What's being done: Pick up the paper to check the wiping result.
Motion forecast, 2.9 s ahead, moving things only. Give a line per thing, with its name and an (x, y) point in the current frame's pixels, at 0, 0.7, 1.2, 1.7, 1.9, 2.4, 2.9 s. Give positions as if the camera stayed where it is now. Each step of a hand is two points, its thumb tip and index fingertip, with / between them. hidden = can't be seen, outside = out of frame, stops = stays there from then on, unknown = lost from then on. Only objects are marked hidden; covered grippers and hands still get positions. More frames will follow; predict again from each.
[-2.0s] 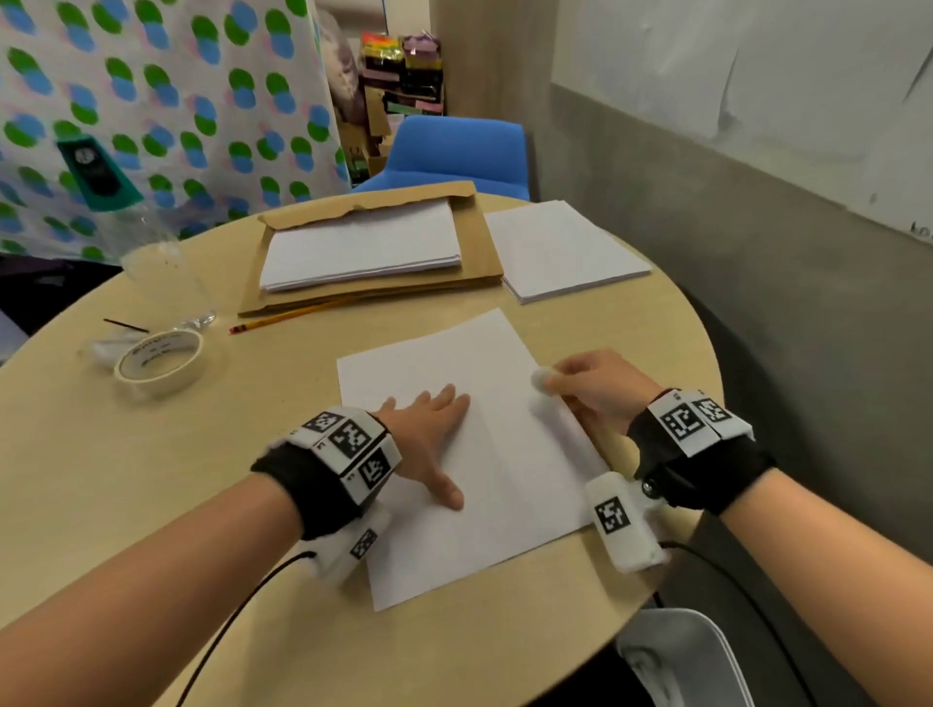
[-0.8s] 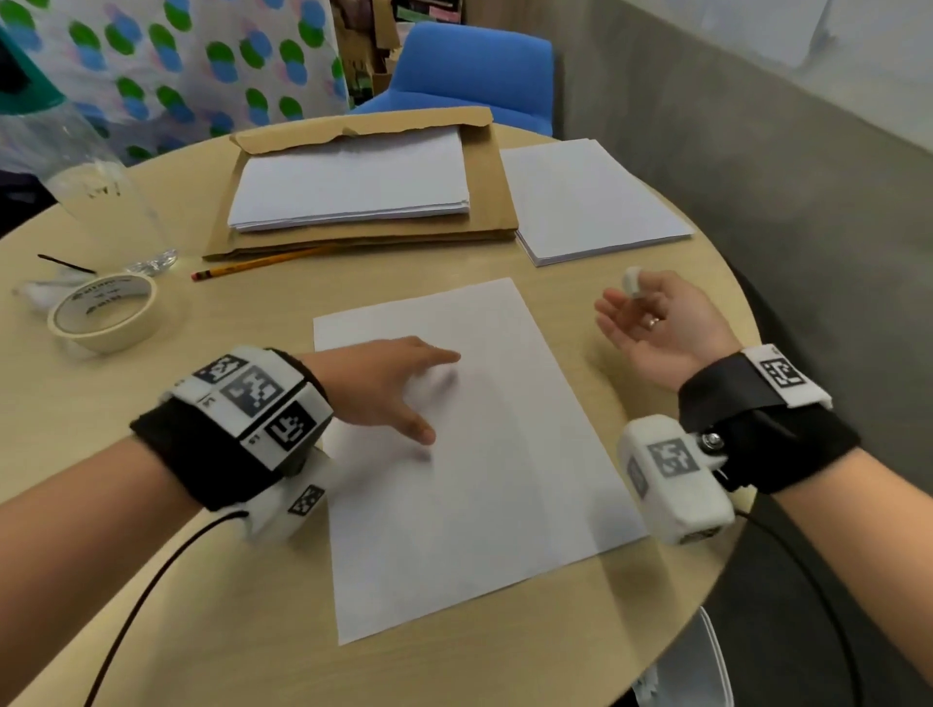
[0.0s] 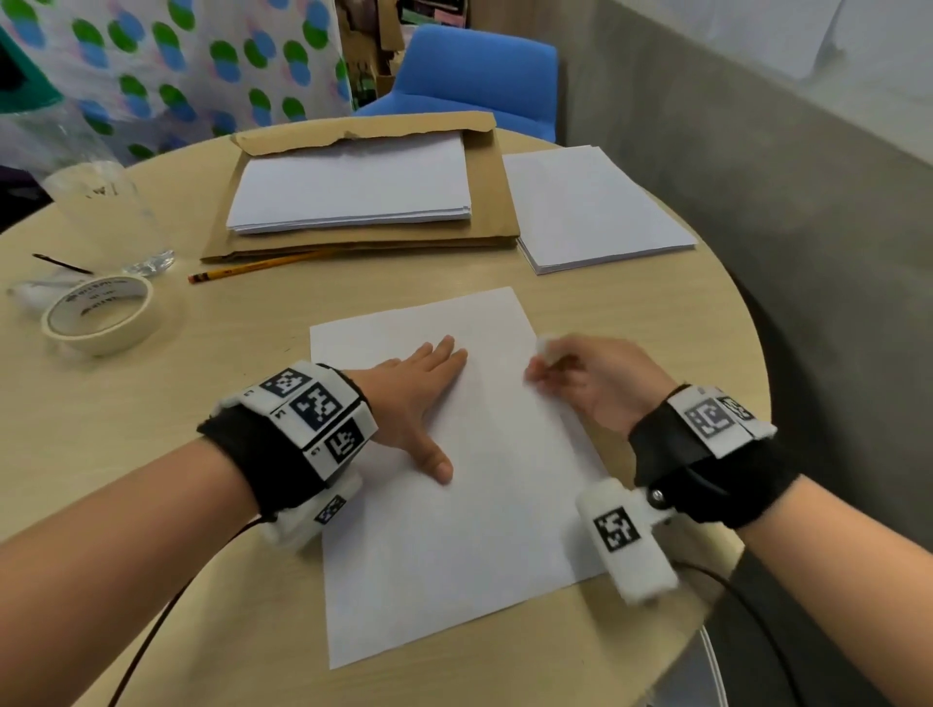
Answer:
white paper sheet: (459, 464) (459, 464) (448, 351) (448, 206) (419, 166) (568, 164) (505, 56)
small white eraser: (544, 348) (530, 325) (534, 257) (576, 200) (585, 308) (461, 79) (484, 147)
left hand: (452, 478)/(463, 344) (454, 472)/(464, 342) (359, 241)/(188, 149) (333, 82)/(353, 95) (280, 33)/(297, 40) (383, 22)/(433, 43) outside
right hand: (541, 350)/(538, 350) (526, 331)/(539, 331) (520, 258)/(528, 256) (558, 208)/(572, 199) (580, 311)/(594, 318) (447, 104)/(449, 70) (468, 172)/(463, 147)

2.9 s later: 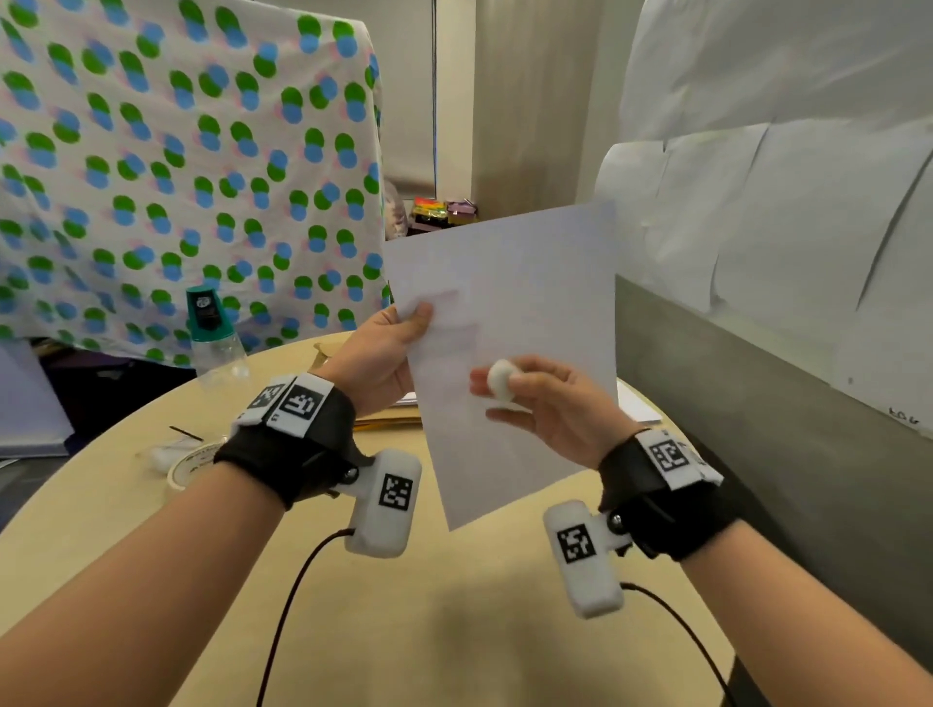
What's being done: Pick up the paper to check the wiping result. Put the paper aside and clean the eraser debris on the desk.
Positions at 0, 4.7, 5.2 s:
small white eraser: (501, 379) (480, 445) (480, 445)

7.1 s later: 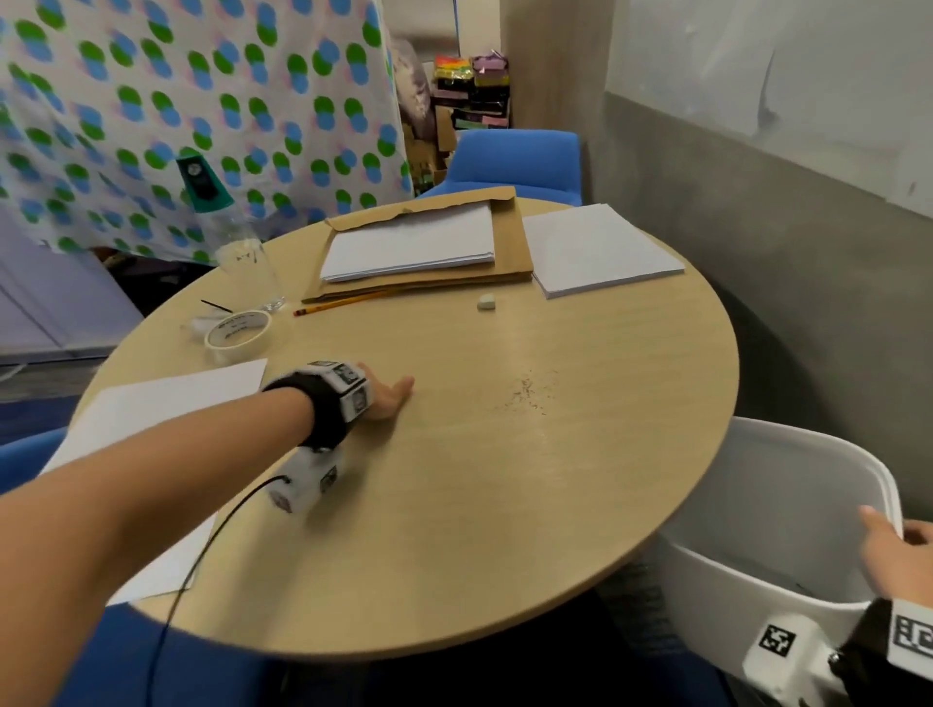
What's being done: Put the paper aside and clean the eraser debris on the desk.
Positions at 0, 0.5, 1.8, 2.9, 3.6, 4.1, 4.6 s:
white plastic waste bin: (773, 539) (774, 540) (773, 513) (783, 506) (786, 513) (771, 520) (798, 551)
left hand: (412, 380)/(356, 370) (421, 384)/(358, 383) (577, 398)/(508, 380) (673, 392)/(620, 352) (743, 423)/(707, 391) (517, 361)/(472, 340) (820, 422)/(793, 440)
right hand: (868, 515)/(872, 536) (848, 516)/(853, 531) (878, 495)/(876, 504) (897, 489)/(896, 496) (909, 499)/(907, 505) (884, 508)/(884, 513) (881, 514)/(882, 523)

